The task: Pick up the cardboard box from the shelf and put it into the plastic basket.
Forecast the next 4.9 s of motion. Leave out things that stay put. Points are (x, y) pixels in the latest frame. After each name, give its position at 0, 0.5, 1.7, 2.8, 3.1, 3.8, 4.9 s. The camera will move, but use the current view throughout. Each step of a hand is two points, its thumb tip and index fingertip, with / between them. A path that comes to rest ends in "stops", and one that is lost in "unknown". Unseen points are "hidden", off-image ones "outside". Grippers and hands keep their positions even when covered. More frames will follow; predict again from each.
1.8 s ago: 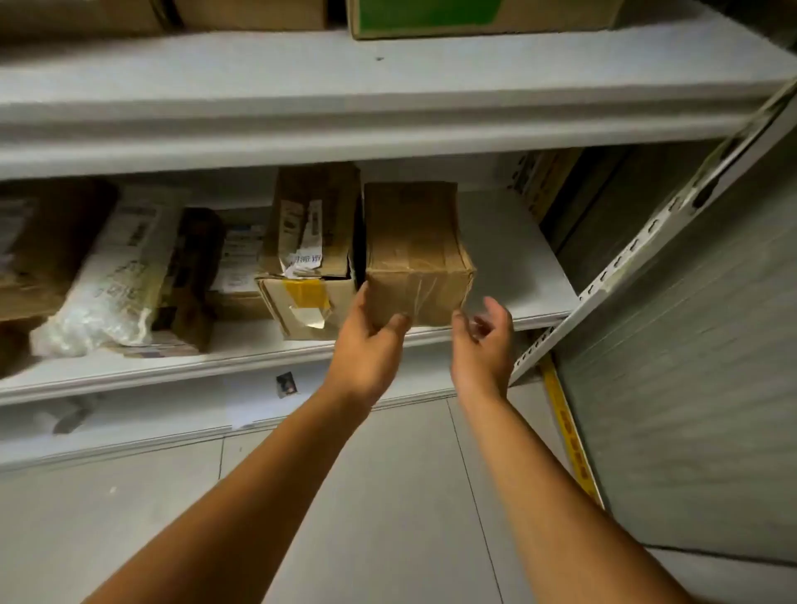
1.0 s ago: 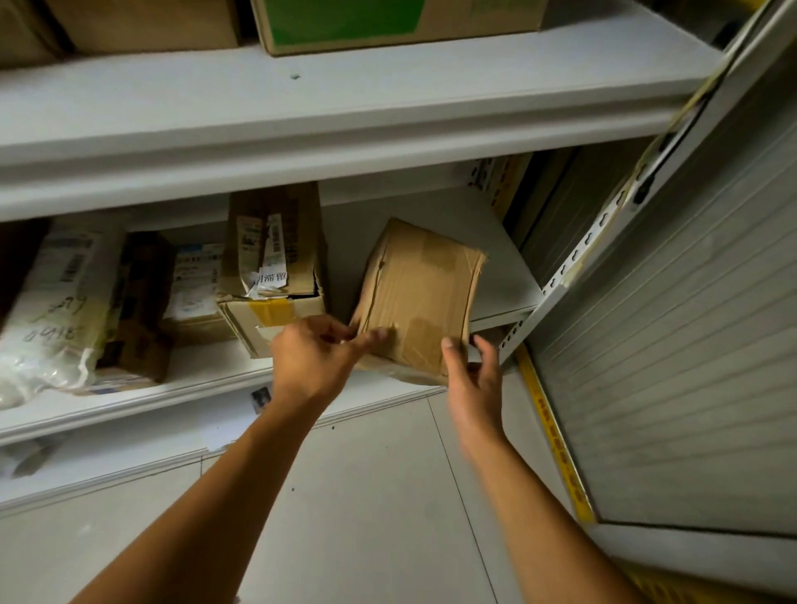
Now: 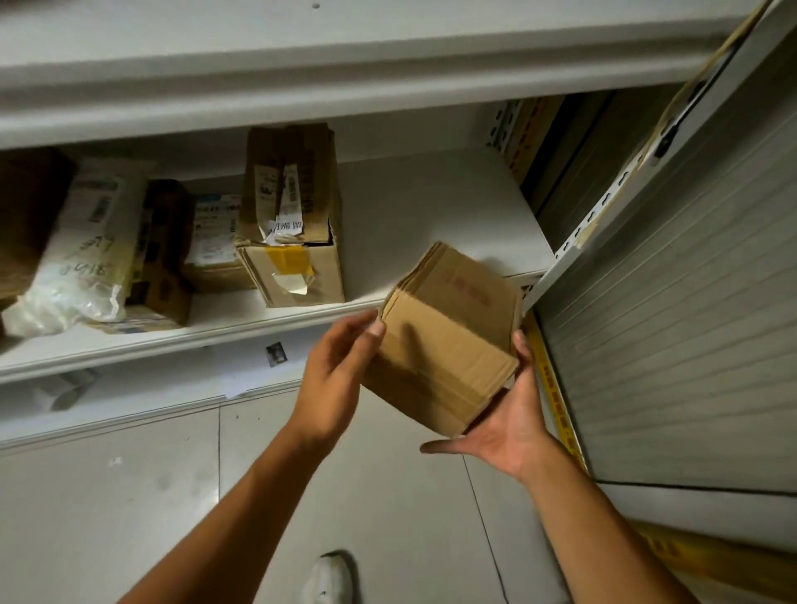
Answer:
brown cardboard box with X-marked label: (442, 336) (435, 365) (422, 398) (554, 536) outside outside hidden
left hand: (382, 331)/(377, 302) (415, 373)/(413, 309) (349, 353)/(368, 376) (474, 484)/(522, 518) outside/(557, 578) outside unknown
right hand: (511, 333)/(457, 354) (499, 387)/(484, 424) (484, 371)/(452, 387) (626, 570)/(625, 541) outside outside unknown

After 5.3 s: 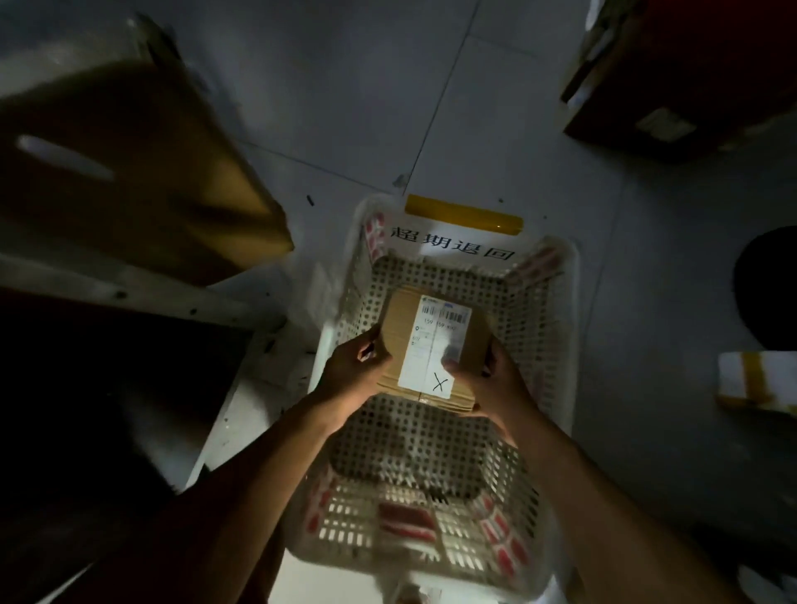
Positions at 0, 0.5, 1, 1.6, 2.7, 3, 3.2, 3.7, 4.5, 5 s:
brown cardboard box with X-marked label: (432, 349) (406, 290) (400, 272) stops
left hand: (399, 340)/(401, 324) (392, 310)/(374, 299) (387, 299)/(377, 290) (384, 296)/(383, 293) (331, 518)/(340, 471) outside/(268, 582) outside outside outside outside
right hand: (442, 363)/(462, 332) (419, 309)/(437, 277) (417, 297)/(432, 274) (420, 308)/(426, 291) (409, 487)/(395, 459) (336, 590)/(329, 566) outside outside outside outside

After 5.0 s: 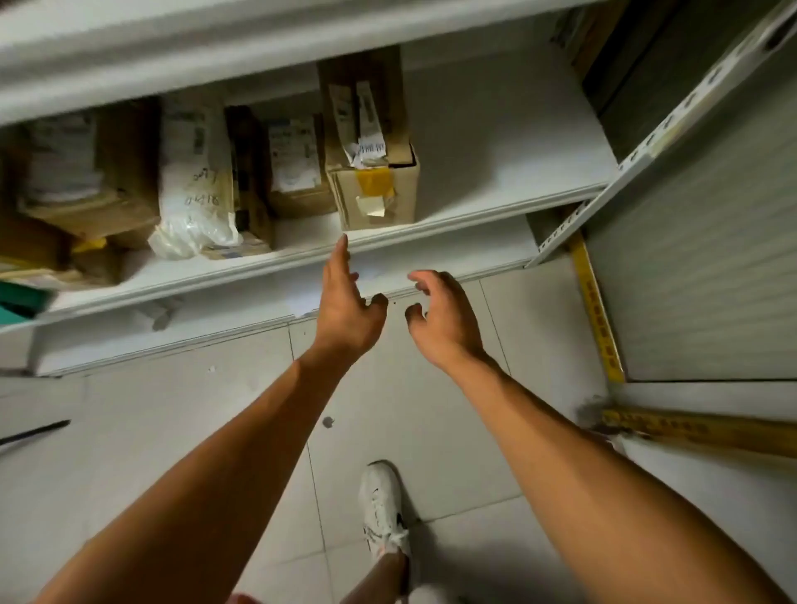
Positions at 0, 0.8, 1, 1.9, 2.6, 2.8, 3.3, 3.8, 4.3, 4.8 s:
long cardboard box with yellow tape: (370, 139) (388, 205) (399, 262) (565, 407) outside outside outside outside outside outside
left hand: (380, 298)/(345, 237) (361, 229)/(351, 222) (386, 284)/(355, 280) (551, 419)/(545, 397) outside outside outside outside outside outside
right hand: (414, 306)/(411, 270) (408, 224)/(409, 212) (403, 261)/(418, 247) (603, 436)/(595, 419) outside outside outside outside outside outside

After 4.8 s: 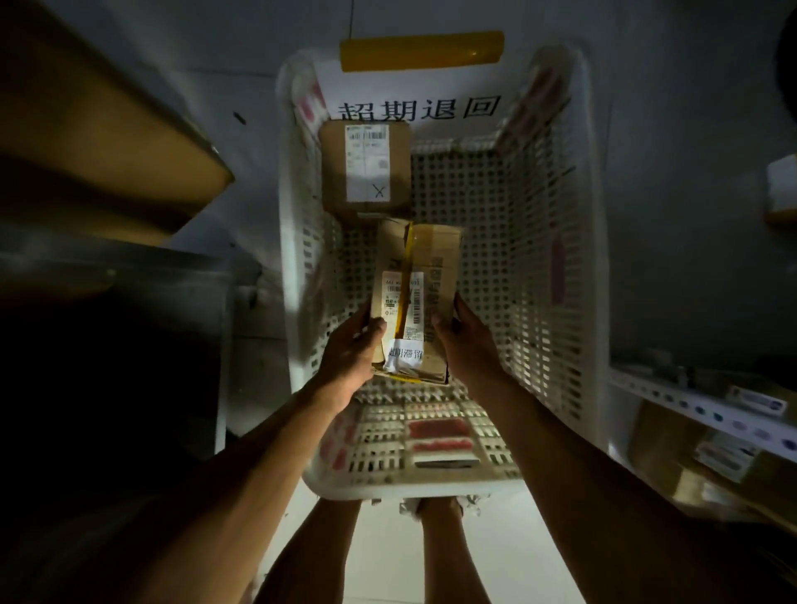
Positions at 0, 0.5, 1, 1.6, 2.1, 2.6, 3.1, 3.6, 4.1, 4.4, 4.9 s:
long cardboard box with yellow tape: (415, 300) (381, 288) (367, 291) (362, 277) (371, 282) (371, 282) (371, 282) (371, 282) hidden hidden hidden
left hand: (383, 316)/(381, 293) (355, 319)/(351, 301) (371, 362)/(373, 345) (372, 342)/(373, 331) (358, 363)/(363, 347) (333, 431)/(324, 396) outside outside outside outside outside
right hand: (433, 321)/(436, 295) (394, 322)/(404, 289) (392, 325)/(393, 311) (387, 335)/(395, 294) (394, 350)/(394, 324) (388, 408)/(374, 381) outside/(292, 601) outside outside outside outside

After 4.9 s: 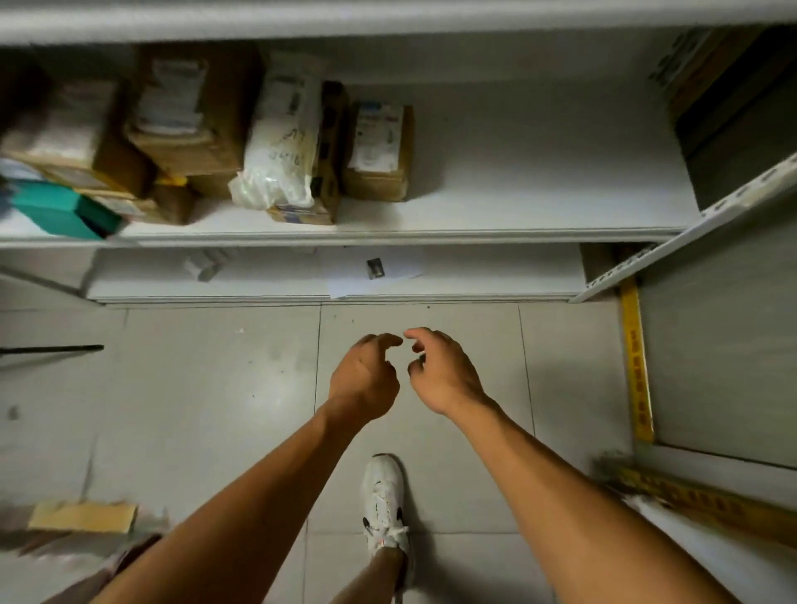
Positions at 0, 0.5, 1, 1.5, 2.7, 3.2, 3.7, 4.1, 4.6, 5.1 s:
small taped cardboard box: (379, 149) (379, 149) (388, 142) (392, 162) (416, 316) (425, 330) (449, 226) (462, 165) stops
white plastic mailer bag: (280, 135) (280, 135) (280, 135) (280, 135) (280, 135) (280, 135) (280, 135) (280, 135) (287, 164) (371, 287)
left hand: (387, 360)/(397, 330) (379, 211)/(344, 172) (389, 180)/(353, 158) (384, 176)/(355, 174) (400, 352)/(406, 322) (402, 334)/(382, 319) (334, 276)/(350, 279) (279, 195)/(278, 214) (284, 197)/(274, 199) (352, 340)/(345, 328)
right hand: (417, 360)/(406, 329) (398, 202)/(413, 182) (401, 184)/(426, 173) (414, 189)/(422, 178) (452, 315)/(454, 296) (434, 334)/(441, 304) (460, 253)/(474, 258) (420, 257)/(458, 248) (413, 316)/(434, 298) (407, 269)/(391, 282)

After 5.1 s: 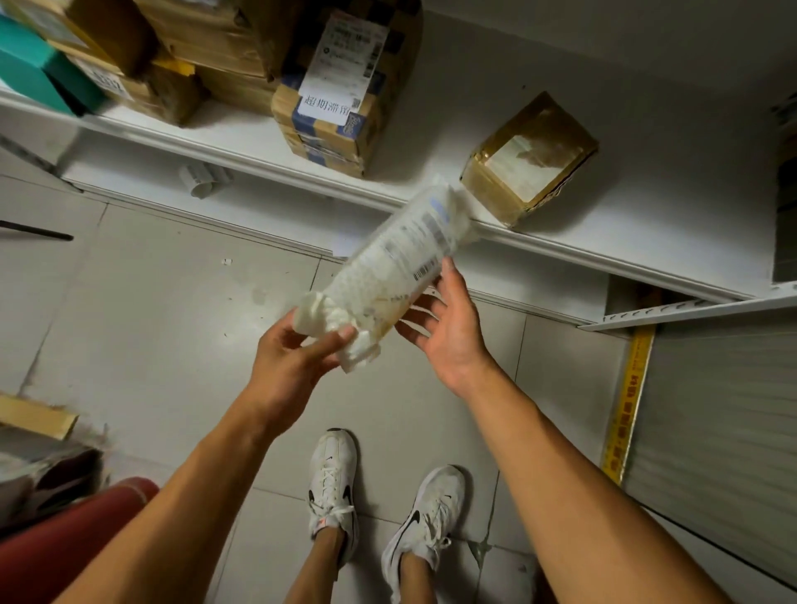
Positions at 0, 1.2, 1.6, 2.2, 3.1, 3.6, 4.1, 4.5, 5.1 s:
white plastic mailer bag: (389, 271) (513, 286) (590, 247) (610, 194) (610, 194) (610, 194) (610, 194) (610, 194) hidden
blue checkered cardboard box: (346, 81) (346, 81) (346, 81) (346, 81) (374, 148) (447, 316) outside outside outside
left hand: (351, 332)/(345, 311) (491, 358)/(504, 297) (570, 282)/(579, 259) (413, 233)/(366, 203) (387, 238)/(304, 185) (399, 424)/(350, 326) (585, 593)/(571, 483) outside outside
right hand: (439, 264)/(412, 270) (518, 336)/(534, 304) (571, 285)/(624, 263) (568, 246)/(641, 225) (438, 264)/(442, 254) (450, 353)/(491, 324) outside/(614, 570) outside outside

